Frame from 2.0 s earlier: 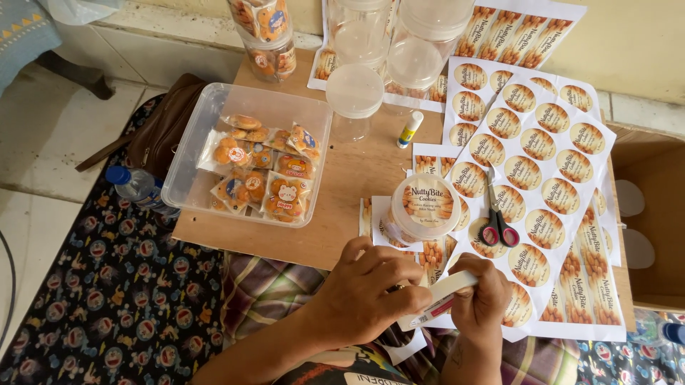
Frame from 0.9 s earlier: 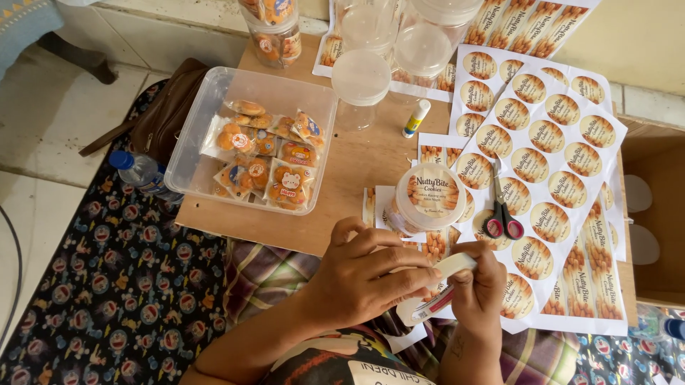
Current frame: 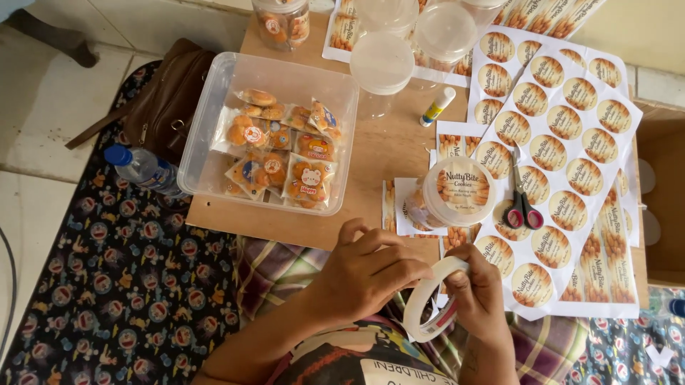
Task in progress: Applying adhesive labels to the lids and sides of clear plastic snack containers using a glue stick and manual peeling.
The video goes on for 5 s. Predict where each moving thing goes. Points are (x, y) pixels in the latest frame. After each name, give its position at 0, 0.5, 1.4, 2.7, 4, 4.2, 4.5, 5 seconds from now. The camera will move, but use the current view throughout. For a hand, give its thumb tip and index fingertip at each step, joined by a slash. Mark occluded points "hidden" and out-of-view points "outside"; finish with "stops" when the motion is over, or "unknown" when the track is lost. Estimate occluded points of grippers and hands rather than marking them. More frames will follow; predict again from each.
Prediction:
roll of tape: (436, 298) (429, 312) (464, 307) (431, 334) (448, 317) (455, 322) (436, 303) (416, 277)
left hand: (423, 273)/(424, 273) (424, 283)/(418, 286) (418, 311)/(432, 288) (424, 305)/(413, 306) (430, 311)/(432, 308) (440, 326)/(417, 318) (435, 351)/(422, 335) (442, 307)/(432, 299)
right hand: (454, 273)/(443, 268) (446, 288)/(437, 287) (486, 282)/(470, 286) (443, 308)/(439, 308) (465, 318)/(464, 305) (473, 325)/(472, 310) (460, 292)/(468, 269) (442, 326)/(457, 315)

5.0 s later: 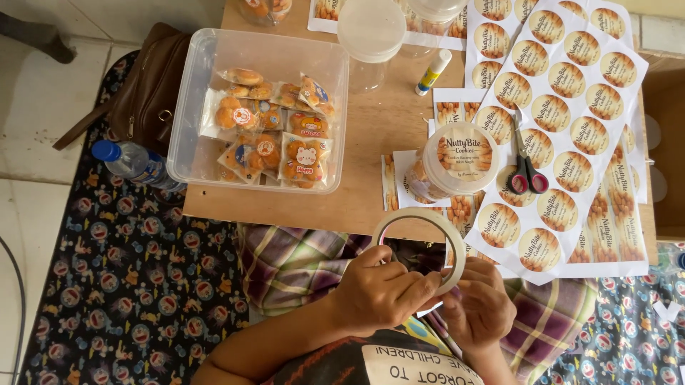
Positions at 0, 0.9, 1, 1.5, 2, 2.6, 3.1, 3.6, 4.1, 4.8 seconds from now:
roll of tape: (418, 252) (415, 260) (415, 260) (415, 263) (423, 259) (436, 282) (436, 283) (427, 282) (452, 261) (534, 221)
left hand: (447, 280)/(436, 272) (437, 280)/(429, 280) (438, 281)/(427, 282) (435, 281)/(424, 285) (450, 305)/(430, 289) (424, 287)/(413, 287) (423, 268)/(426, 261) (414, 250)/(408, 261) (432, 277)/(416, 259) (435, 213)/(421, 208)
right hand: (448, 299)/(463, 286) (445, 296)/(457, 292) (446, 294)/(455, 293) (447, 296)/(452, 298) (445, 310)/(473, 296) (404, 317)/(421, 304) (404, 314)/(423, 308) (396, 312)/(421, 310) (426, 305)/(447, 293) (494, 231)/(528, 214)

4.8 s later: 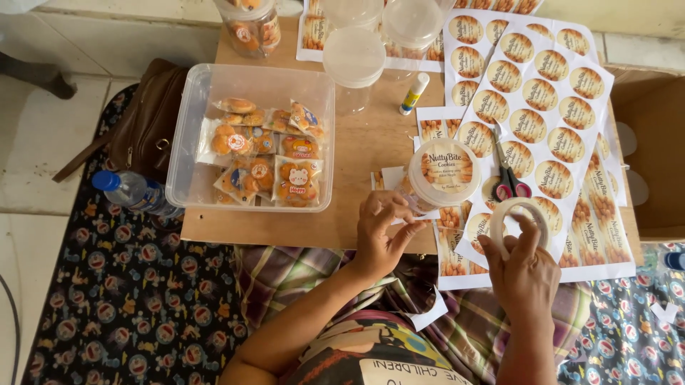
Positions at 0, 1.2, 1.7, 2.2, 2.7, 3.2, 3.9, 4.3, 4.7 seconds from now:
roll of tape: (518, 228) (522, 341) (381, 232) (380, 205) stops
labelled jar of cookies: (440, 175) (440, 175) (440, 175) (446, 177) (516, 187) (477, 200) outside (227, 7) (233, 23)
left hand: (423, 224)/(410, 220) (388, 252)/(384, 261) (390, 247)/(369, 188) (402, 231)/(396, 170) (404, 222)/(393, 175) (416, 251)/(385, 195) (279, 63)/outside (235, 59)/outside (233, 69)/(221, 24)
right hand: (482, 240)/(513, 221) (586, 356)/(568, 353) (394, 274)/(394, 242) (417, 196)/(496, 157) (482, 195)/(591, 179) (449, 232)/(552, 179) (244, 71)/outside (201, 46)/outside (206, 53)/outside

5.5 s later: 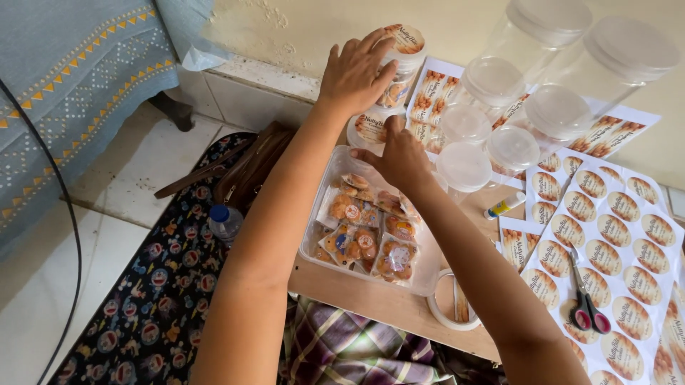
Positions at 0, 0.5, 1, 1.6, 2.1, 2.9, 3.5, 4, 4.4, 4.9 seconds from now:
roll of tape: (455, 299) (455, 299) (455, 299) (455, 299) (455, 299) (523, 315) (563, 260) (564, 261) (572, 262) (573, 263)
empty clear plastic jar: (457, 185) (457, 185) (458, 182) (526, 192) (502, 364) outside (513, 340) (494, 289) (487, 285) (487, 285)
translucent plastic jar lid: (464, 167) (464, 167) (464, 163) (554, 190) (543, 380) outside (549, 341) (507, 274) (501, 272) (501, 272)
small cut piece of label paper: (493, 299) (493, 299) (493, 299) (493, 299) (493, 299) (519, 285) (535, 276) (536, 277) (543, 279) (542, 276)
thin white paper scrap: (507, 277) (507, 277) (507, 277) (507, 277) (507, 277) (524, 284) (507, 258) (503, 247) (510, 251) (512, 252)
left hand: (396, 63)/(392, 36) (407, 67)/(391, 43) (427, 84)/(411, 51) (524, 341)/(548, 286) outside/(501, 345) outside/(438, 354) (516, 384)/(508, 298) (499, 311)/(465, 255) (484, 334)/(505, 335) (557, 373)/(553, 329)
right hand: (351, 151)/(386, 134) (373, 154)/(396, 124) (445, 172)/(469, 156) (521, 204)/(572, 185) outside/(572, 356) (545, 352)/(547, 339) (607, 278)/(589, 270) (608, 283)/(589, 270) (615, 285)/(594, 269) (620, 287)/(597, 264)

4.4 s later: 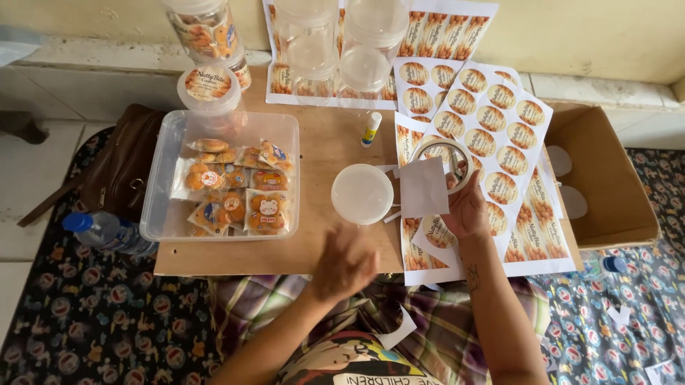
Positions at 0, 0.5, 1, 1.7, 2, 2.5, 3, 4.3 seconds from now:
roll of tape: (442, 166) (446, 166) (446, 163) (494, 153) (500, 142) (425, 132) stops
empty clear plastic jar: (361, 209) (361, 209) (361, 209) (361, 209) (361, 209) (361, 209) (355, 212) (371, 231)
translucent plastic jar lid: (362, 194) (362, 194) (362, 194) (362, 194) (362, 194) (362, 194) (359, 198) (388, 221)
small cut piece of label paper: (424, 188) (427, 186) (420, 184) (464, 163) (466, 151) (433, 165) (400, 179) (362, 185)
thin white paper scrap: (390, 171) (394, 172) hidden hidden hidden (463, 122) stops
left hand: (376, 253)/(379, 248) (434, 265)/(429, 229) (427, 260)/(428, 221) (428, 261)/(422, 231) (426, 259)/(418, 236) (395, 281)/(406, 268) (370, 233)/(330, 182) (382, 255)/(359, 197)
right hand: (477, 175)/(459, 166) (483, 175)/(464, 160) (480, 179)/(468, 163) (521, 178)/(512, 157) (533, 162)/(520, 145) (416, 150)/(422, 142) (402, 204)/(406, 197) (284, 287)/(303, 284)

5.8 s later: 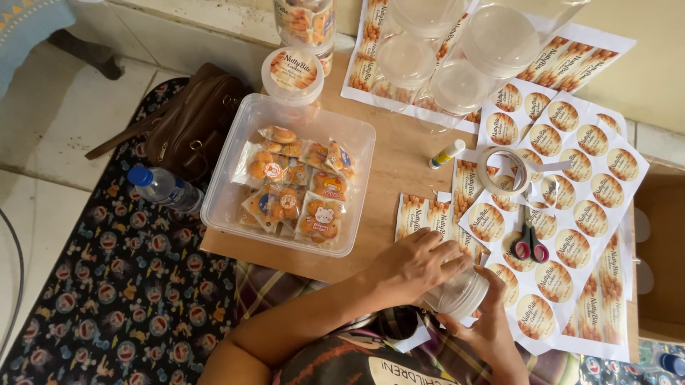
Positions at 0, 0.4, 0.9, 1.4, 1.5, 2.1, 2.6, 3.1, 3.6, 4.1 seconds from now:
empty clear plastic jar: (444, 287) (431, 268) (436, 264) (432, 265) (431, 264) (425, 257) (430, 246) (439, 235) (436, 223) (436, 223)
translucent plastic jar lid: (468, 296) (460, 279) (464, 267) (460, 270) (461, 269) (508, 255) (484, 224) stops
left hand: (422, 269)/(470, 258) (413, 291)/(457, 239) (424, 294)/(453, 235) (422, 292)/(443, 232) (422, 291)/(439, 230) (423, 294)/(420, 222) (419, 284)/(405, 216) (403, 287)/(401, 253) (232, 217)/(179, 198) (241, 223)/(223, 179)
right hand: (440, 321)/(479, 270) (443, 304)/(449, 276) (463, 295)/(479, 230) (441, 312)/(464, 228) (443, 306)/(474, 224) (478, 280)/(521, 215) (469, 242)/(485, 204) (466, 233)/(459, 203) (464, 219)/(471, 201) (349, 253)/(337, 247)

